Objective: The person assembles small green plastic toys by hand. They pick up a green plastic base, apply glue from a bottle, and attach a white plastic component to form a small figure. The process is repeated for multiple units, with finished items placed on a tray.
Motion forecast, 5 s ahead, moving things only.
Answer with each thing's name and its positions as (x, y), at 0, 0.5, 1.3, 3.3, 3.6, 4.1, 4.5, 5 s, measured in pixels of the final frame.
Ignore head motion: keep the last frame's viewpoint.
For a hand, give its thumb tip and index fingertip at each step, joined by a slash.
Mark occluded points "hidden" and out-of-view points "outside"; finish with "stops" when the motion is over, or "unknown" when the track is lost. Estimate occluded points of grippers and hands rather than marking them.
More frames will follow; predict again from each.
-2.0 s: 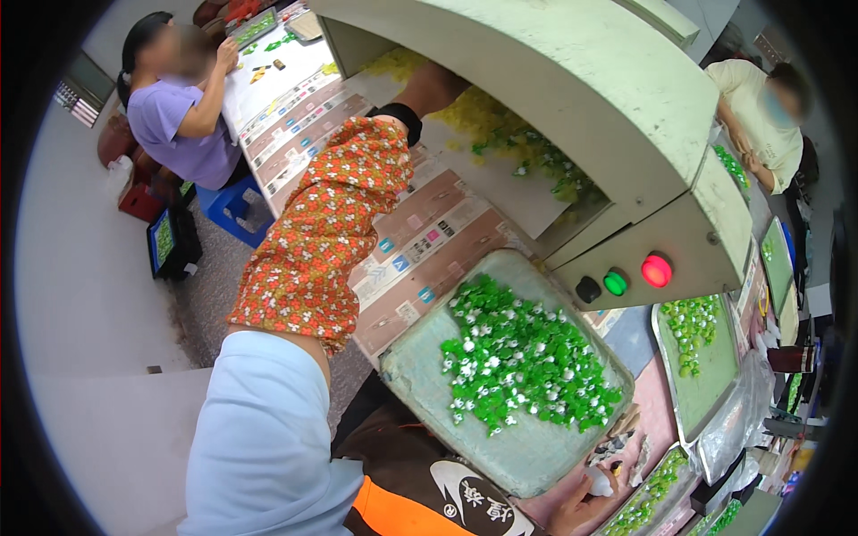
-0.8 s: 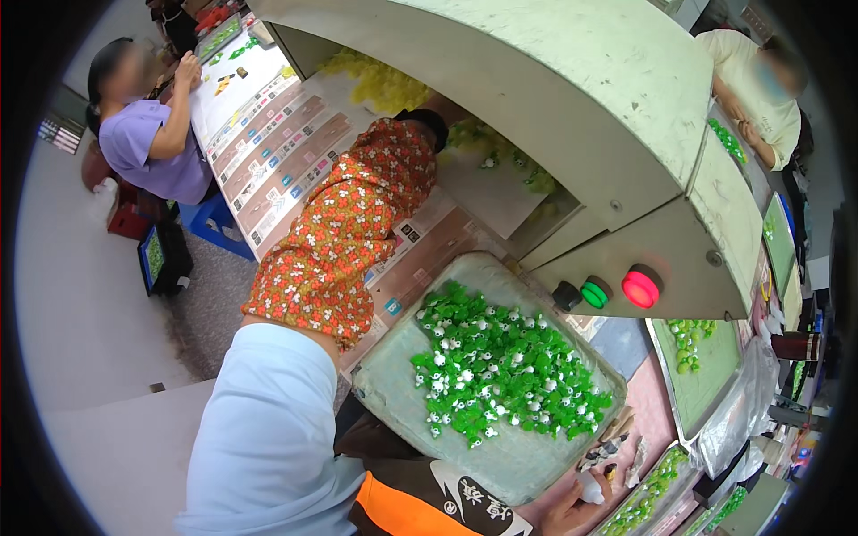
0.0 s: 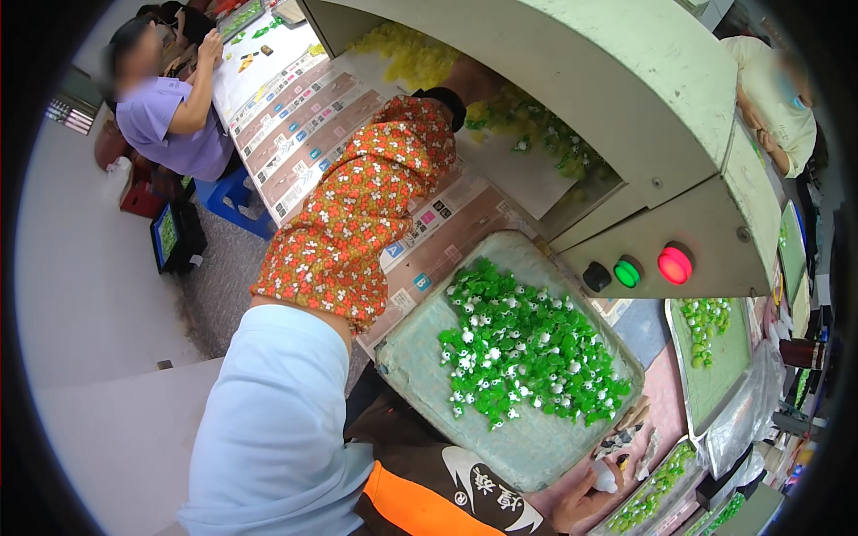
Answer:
white glue bottle: (603, 477) (604, 476) (604, 470) (506, 494) (520, 490) (520, 499) (519, 496) (504, 494)
small yellow plastic shell: hidden hidden hidden (472, 492) (479, 478) (458, 443) (368, 380) (422, 407)
left hand: (508, 73)/(509, 58) (503, 75)/(510, 57) (503, 99)/(510, 95) (475, 483)/(481, 473) (471, 478)/(489, 465) (448, 443)/(476, 432) (338, 386)/(381, 357) (400, 416)/(438, 386)
right hand: (597, 464)/(617, 456) (596, 468)/(615, 461) (595, 468)/(611, 461) (479, 491)/(497, 485) (491, 490)/(514, 477) (498, 508)/(524, 482) (501, 510)/(523, 477) (485, 506)/(510, 474)

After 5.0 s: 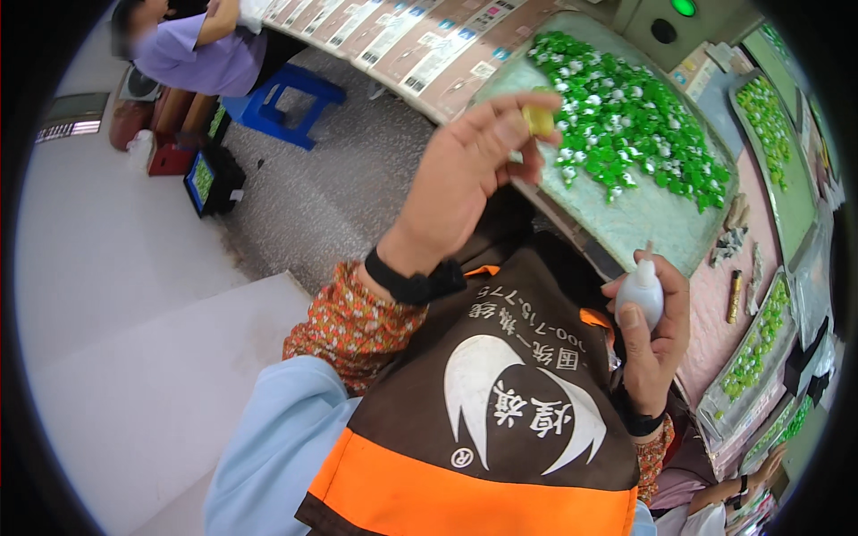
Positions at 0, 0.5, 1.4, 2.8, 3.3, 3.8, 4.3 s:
white glue bottle: (639, 297) (637, 309) (712, 284) (717, 295) stops
small yellow plastic shell: (538, 119) (578, 232) outside outside outside outside (564, 44)
left hand: (516, 119)/(548, 103) (568, 235)/(590, 216) outside outside outside outside (566, 46)/(577, 37)
right hand: (627, 304)/(644, 258) (619, 325)/(646, 281) (701, 276)/(717, 267) (453, 267)/(460, 247) (446, 317)/(442, 306) (466, 255)/(458, 226) (478, 237)/(480, 245)

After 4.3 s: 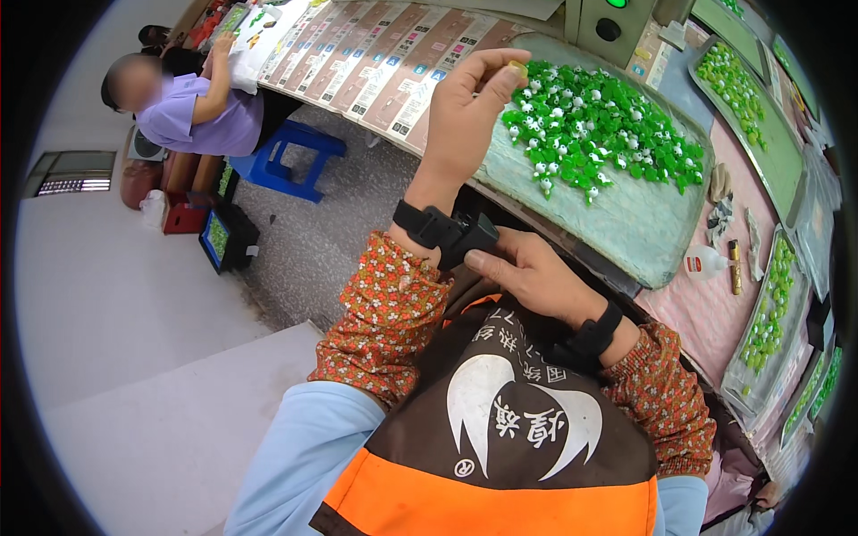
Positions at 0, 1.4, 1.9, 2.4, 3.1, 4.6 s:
white glue bottle: (704, 263) (710, 282) (654, 307) (646, 310) (638, 308) (637, 307)
small yellow plastic shell: (516, 68) (583, 258) (566, 251) (567, 259) (566, 263) (562, 254)
left hand: (517, 70)/(528, 59) (569, 254)/(590, 245) (552, 246)/(573, 239) (553, 261)/(574, 244) (554, 262)/(574, 249) (552, 260)/(565, 240)
right hand: (473, 256)/(479, 264) (688, 297)/(702, 272) (613, 341)/(641, 293) (599, 338)/(628, 298) (593, 334)/(621, 295) (598, 324)/(622, 292)

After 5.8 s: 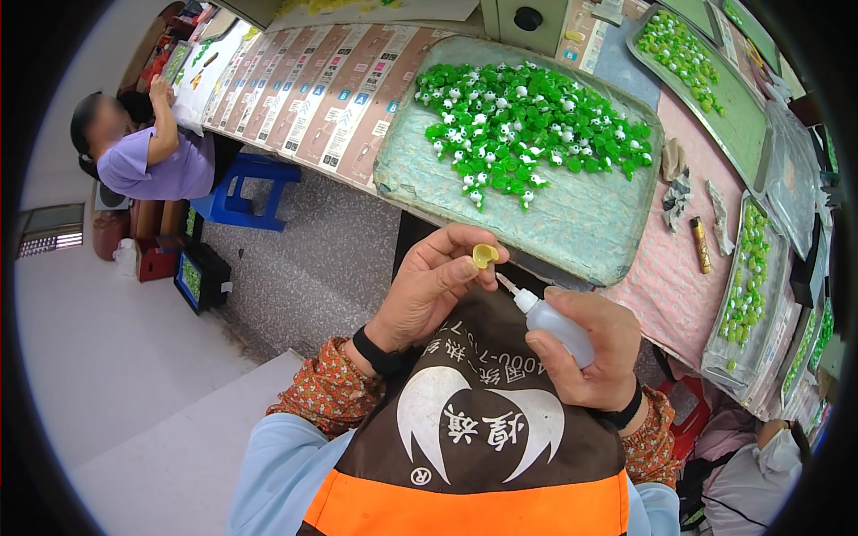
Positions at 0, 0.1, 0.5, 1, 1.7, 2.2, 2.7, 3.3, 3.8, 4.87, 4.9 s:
white glue bottle: (555, 330) (555, 330) (553, 329) (549, 321) (581, 315) (678, 267) (674, 261) (655, 278) (565, 321) stops
small yellow plastic shell: (484, 255) (484, 255) (489, 255) (494, 253) (495, 252) (500, 255) (491, 247) (499, 251) (500, 265) (507, 275) (508, 275)
left hand: (467, 262)/(488, 236) (467, 261)/(487, 235) (470, 257)/(491, 237) (477, 253)/(493, 239) (477, 252)/(492, 238) (481, 255)/(503, 236) (466, 241)/(501, 236) (475, 244)/(505, 240) (482, 255)/(510, 249) (491, 264)/(513, 259) (492, 265)/(513, 260)
right hand: (528, 337)/(553, 298) (528, 337)/(553, 297) (526, 335)/(550, 295) (527, 327)/(550, 287) (552, 323)/(586, 281) (674, 270)/(695, 242) (671, 262)/(689, 233) (648, 284)/(665, 248) (541, 331)/(553, 288) stops

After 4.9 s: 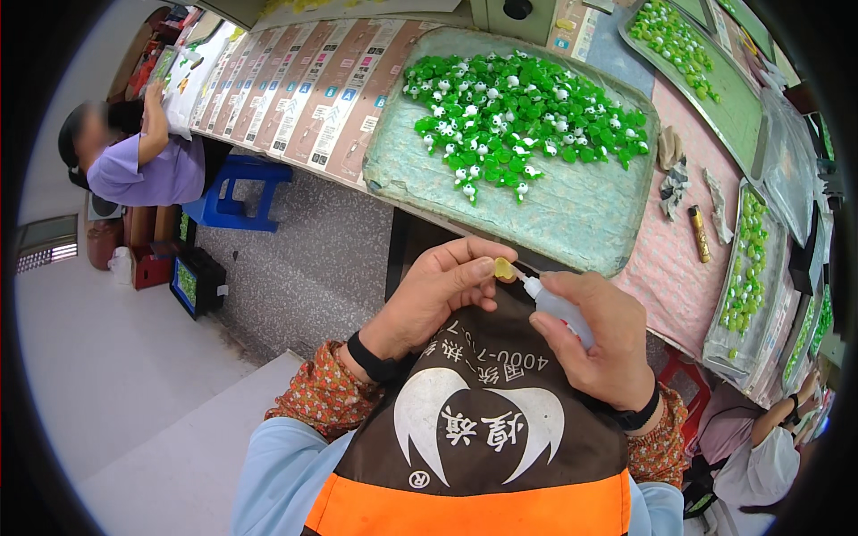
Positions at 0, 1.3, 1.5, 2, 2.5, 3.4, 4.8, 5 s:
white glue bottle: (562, 315) (589, 313) (635, 291) (679, 258) stops
small yellow plastic shell: (504, 269) (496, 253) (498, 234) (515, 231) (535, 238) (531, 236) (538, 240) (554, 241)
left hand: (488, 260)/(509, 254) (484, 265)/(492, 227) (485, 260)/(495, 215) (497, 263)/(508, 212) (512, 277)/(526, 219) (509, 277)/(525, 220) (506, 267)/(524, 219) (481, 236)/(502, 200)
right hand: (541, 319)/(551, 281) (569, 327)/(582, 286) (626, 299)/(650, 248) (672, 262)/(699, 242) (549, 278)/(560, 259) (542, 255)/(546, 243) (552, 256)/(554, 246) (568, 254)/(572, 246)

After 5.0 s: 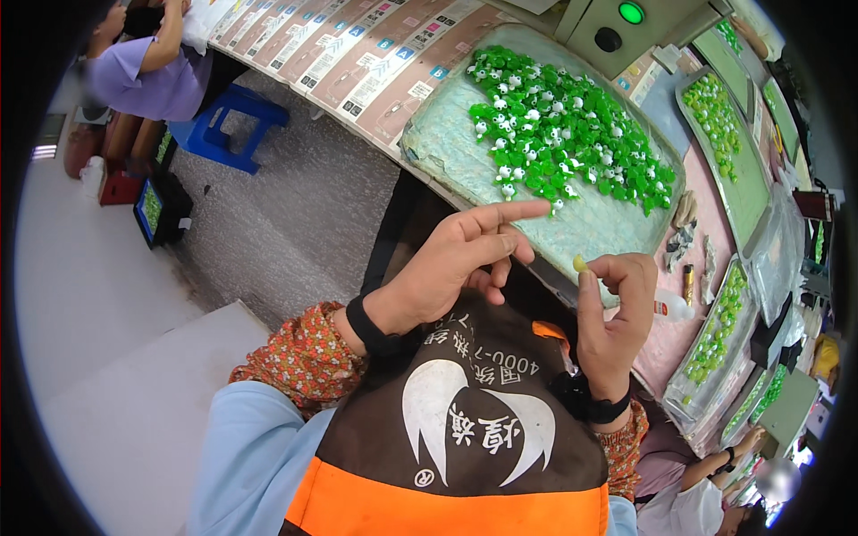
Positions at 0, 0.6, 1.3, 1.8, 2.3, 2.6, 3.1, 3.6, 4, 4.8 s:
small yellow plastic shell: (579, 264) (616, 276) (577, 269) (565, 265) (557, 262) (554, 262) (549, 266) (545, 267) (538, 266) (562, 253)
left hand: (516, 240)/(537, 211) (565, 272)/(568, 259) (566, 283)/(567, 243) (558, 273)/(565, 245) (555, 274)/(559, 242) (547, 275)/(555, 247) (549, 274)/(552, 253) (546, 276)/(546, 259) (534, 266)/(545, 251) (552, 259)/(567, 228)
right hand: (588, 279)/(595, 273) (616, 289)/(626, 284) (579, 290)/(590, 281) (575, 294)/(582, 276) (565, 306)/(571, 272) (567, 306)/(569, 270) (565, 303)/(566, 274) (559, 303)/(563, 270) (582, 315)/(580, 279) (628, 329)/(640, 351)

